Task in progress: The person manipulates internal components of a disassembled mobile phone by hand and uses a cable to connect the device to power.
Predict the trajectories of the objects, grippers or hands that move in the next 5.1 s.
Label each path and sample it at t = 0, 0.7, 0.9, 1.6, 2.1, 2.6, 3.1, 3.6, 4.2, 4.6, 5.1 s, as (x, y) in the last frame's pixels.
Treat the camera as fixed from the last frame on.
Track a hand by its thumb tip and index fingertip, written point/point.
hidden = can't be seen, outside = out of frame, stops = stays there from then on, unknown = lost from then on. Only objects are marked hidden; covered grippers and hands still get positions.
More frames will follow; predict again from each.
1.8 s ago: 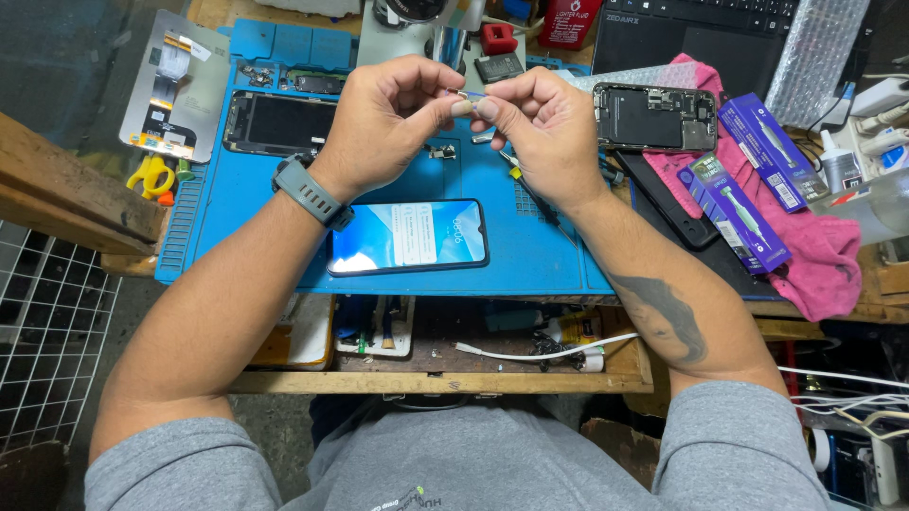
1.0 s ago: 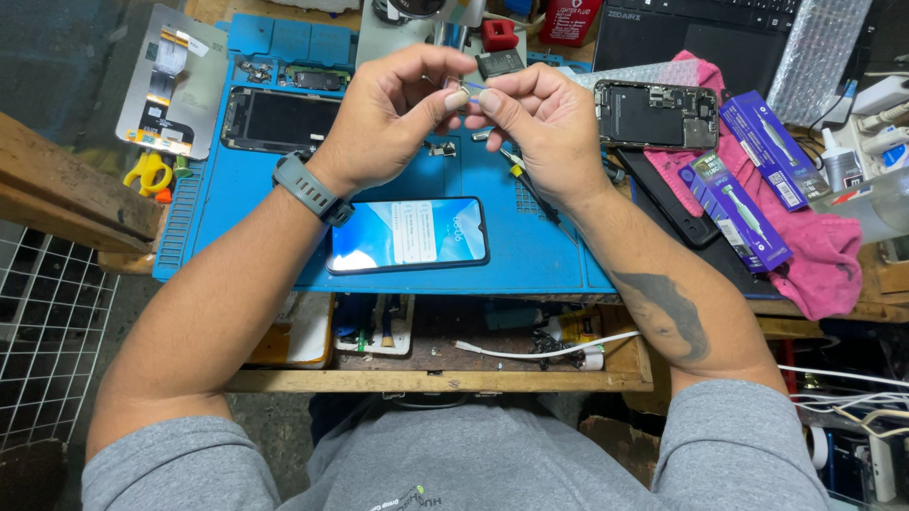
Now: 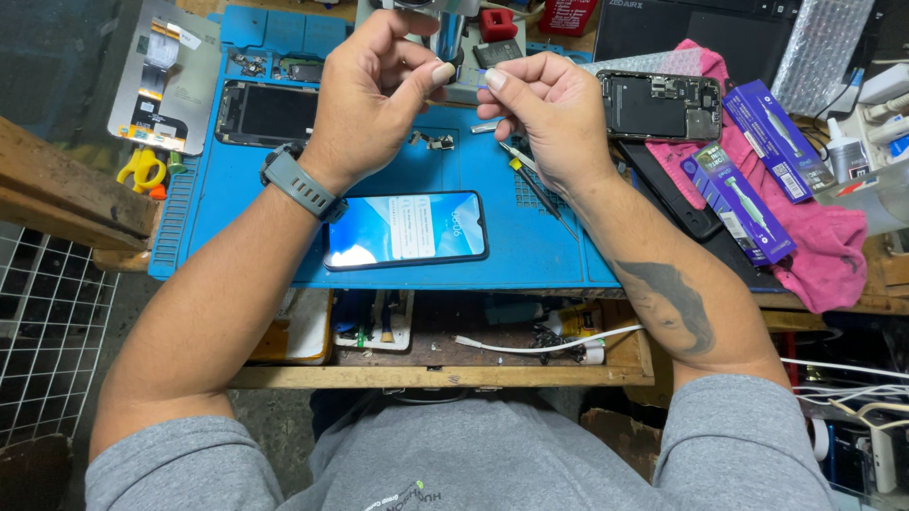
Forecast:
small SIM card tray: (481, 78) (487, 66) (488, 65) (468, 83) (466, 85) (469, 85) (477, 85) (482, 81) (486, 78) (496, 75) (466, 116)
left hand: (442, 68)/(436, 42) (447, 75)/(440, 63) (451, 80)/(453, 71) (458, 92)/(450, 74) (457, 92)/(449, 82) (459, 93)/(460, 79) (457, 87)/(468, 80) (458, 87)/(471, 77) (459, 90)/(477, 83) (442, 71)/(446, 53) (390, 279)/(388, 179)
right hand: (499, 74)/(497, 73) (507, 67)/(505, 67) (506, 63)/(506, 67) (485, 90)/(485, 82) (482, 93)/(480, 87) (482, 92)/(482, 83) (476, 100)/(487, 74) (479, 94)/(493, 66) (484, 93)/(499, 67) (497, 81)/(516, 57) (473, 120)/(478, 97)

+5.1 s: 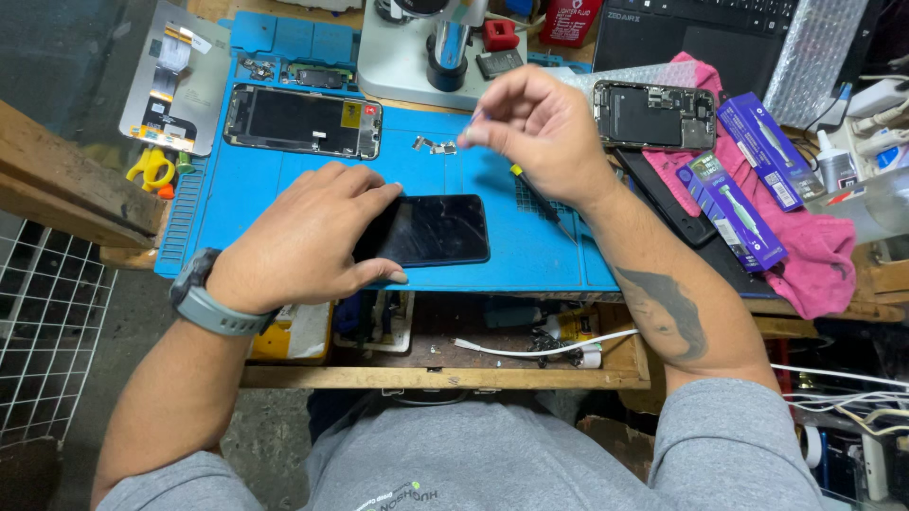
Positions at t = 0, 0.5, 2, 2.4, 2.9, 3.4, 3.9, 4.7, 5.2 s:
blue smartphone: (415, 231) (430, 232) (412, 211) (413, 213) (416, 212) (402, 153) (390, 156) (364, 145) (368, 142)
small SIM card tray: (473, 125) (485, 168) (455, 191) (459, 193) hidden hidden hidden hidden hidden
left hand: (396, 279)/(397, 183) (409, 250)/(407, 213) (397, 227)/(402, 196) (395, 227)/(403, 194) (398, 227)/(396, 199) (397, 180)/(397, 143) (383, 168)/(394, 130) (339, 145)/(369, 112) (292, 125)/(420, 144)
right hand: (480, 130)/(485, 107) (498, 177)/(497, 158) (470, 196)/(459, 183) (481, 203)/(463, 184) (489, 199)/(468, 162) (463, 198)/(466, 109) (445, 193)/(443, 153) (436, 259)/(433, 150) (422, 251)/(433, 164)

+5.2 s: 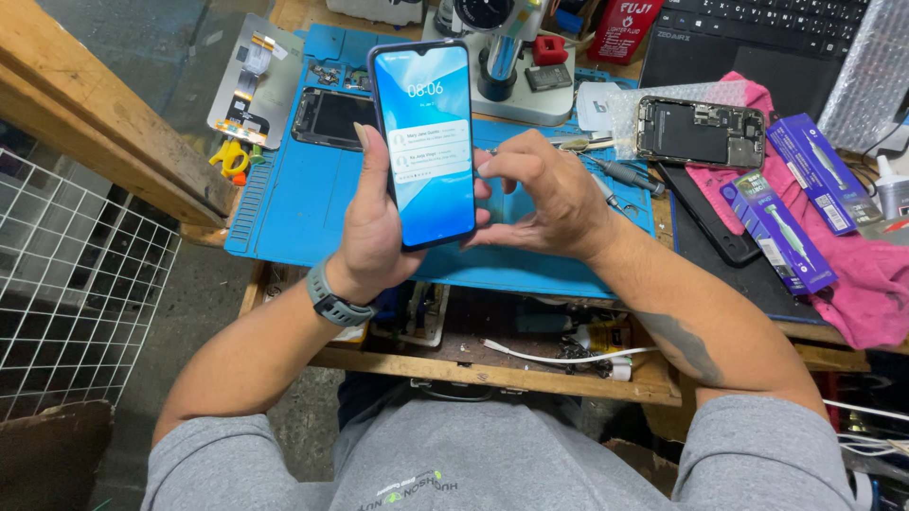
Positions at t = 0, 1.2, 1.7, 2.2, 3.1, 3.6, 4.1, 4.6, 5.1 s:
left hand: (358, 125)/(473, 149) (347, 125)/(453, 134) unknown
right hand: (465, 253)/(486, 169) (460, 261)/(450, 194) stops

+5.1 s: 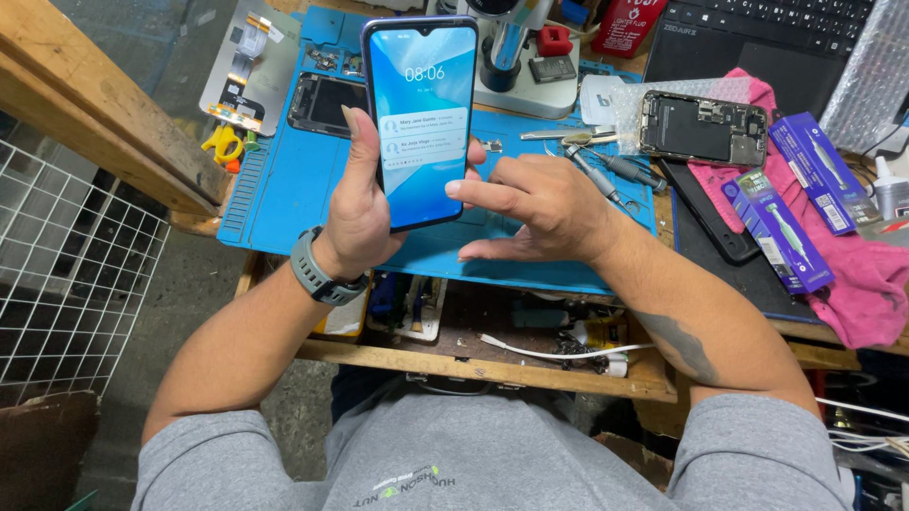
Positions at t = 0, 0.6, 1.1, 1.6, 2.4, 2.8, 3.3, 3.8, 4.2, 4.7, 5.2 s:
left hand: (351, 116)/(457, 126) (351, 115)/(457, 127) (350, 115)/(457, 131) (329, 102)/(453, 123) (341, 109)/(466, 135) (344, 112)/(462, 129) unknown
right hand: (465, 255)/(452, 187) (466, 255)/(451, 189) (464, 255)/(451, 188) (468, 257)/(473, 160) (489, 262)/(481, 141) stops

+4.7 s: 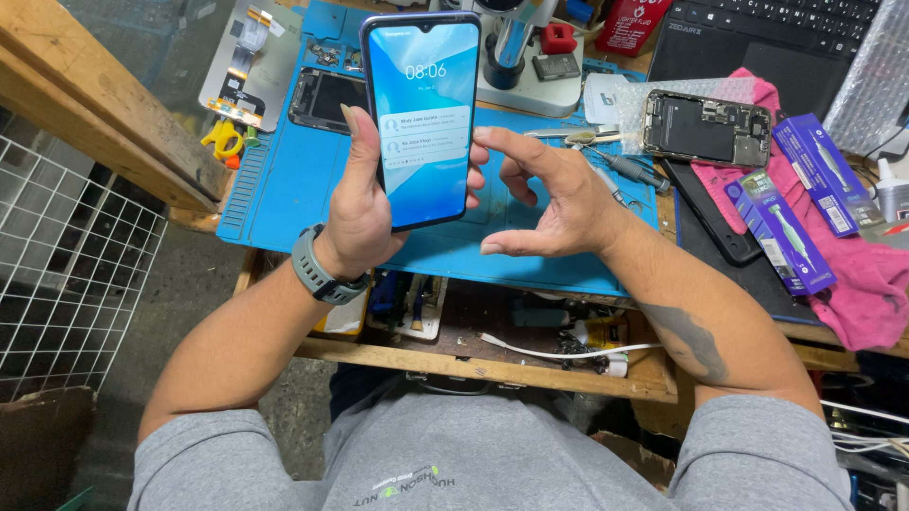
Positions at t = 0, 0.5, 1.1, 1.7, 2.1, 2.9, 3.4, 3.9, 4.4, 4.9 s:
right hand: (487, 255)/(481, 134) (488, 255)/(481, 135) (487, 256)/(481, 134) (489, 254)/(481, 133) (485, 254)/(467, 165) (486, 239)/(487, 135) (461, 282)/(439, 209) (482, 252)/(478, 123) (525, 231)/(479, 135) (527, 233)/(480, 141)

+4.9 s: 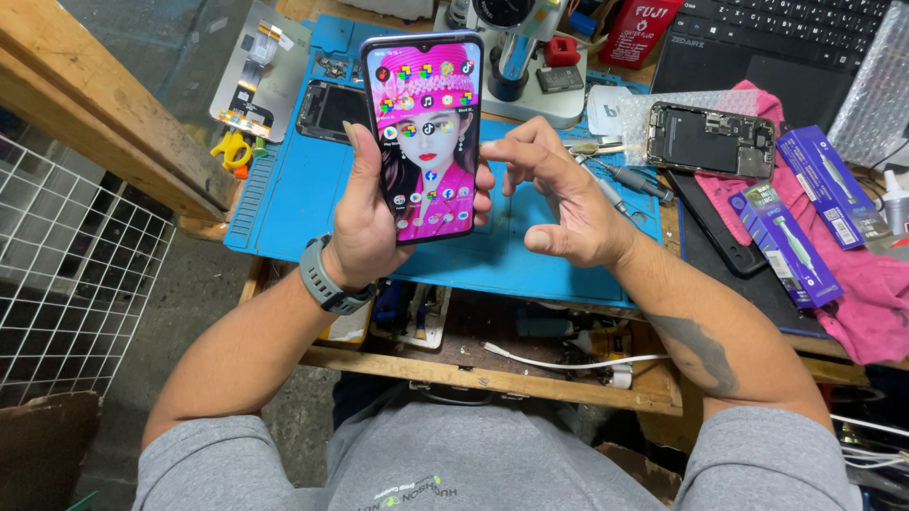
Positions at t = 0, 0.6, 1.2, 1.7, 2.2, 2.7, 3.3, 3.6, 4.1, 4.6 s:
blue smartphone: (423, 138) (425, 137) (424, 139) (419, 145) (418, 144) (393, 160) (433, 195) (439, 197) (385, 185) (445, 204)
white charging cable: (574, 368) (574, 368) (574, 368) (574, 368) (667, 356) (667, 349) (664, 327) (665, 331) (678, 356) (662, 351)
left hand: (344, 128)/(467, 136) (343, 129)/(466, 138) (345, 133)/(468, 152) (339, 142)/(456, 152) (355, 165)/(472, 171) (317, 172)/(426, 144) (367, 199)/(445, 152) (370, 201)/(449, 155) (312, 202)/(393, 146) (377, 212)/(465, 169)
right hand: (534, 246)/(487, 153) (529, 250)/(485, 155) (569, 269)/(571, 141) outside/(630, 499) (526, 389)/(516, 358) (544, 334)/(522, 304) (526, 289)/(530, 264) (526, 290)/(531, 265) (560, 277)/(548, 273) (533, 297)/(517, 305)

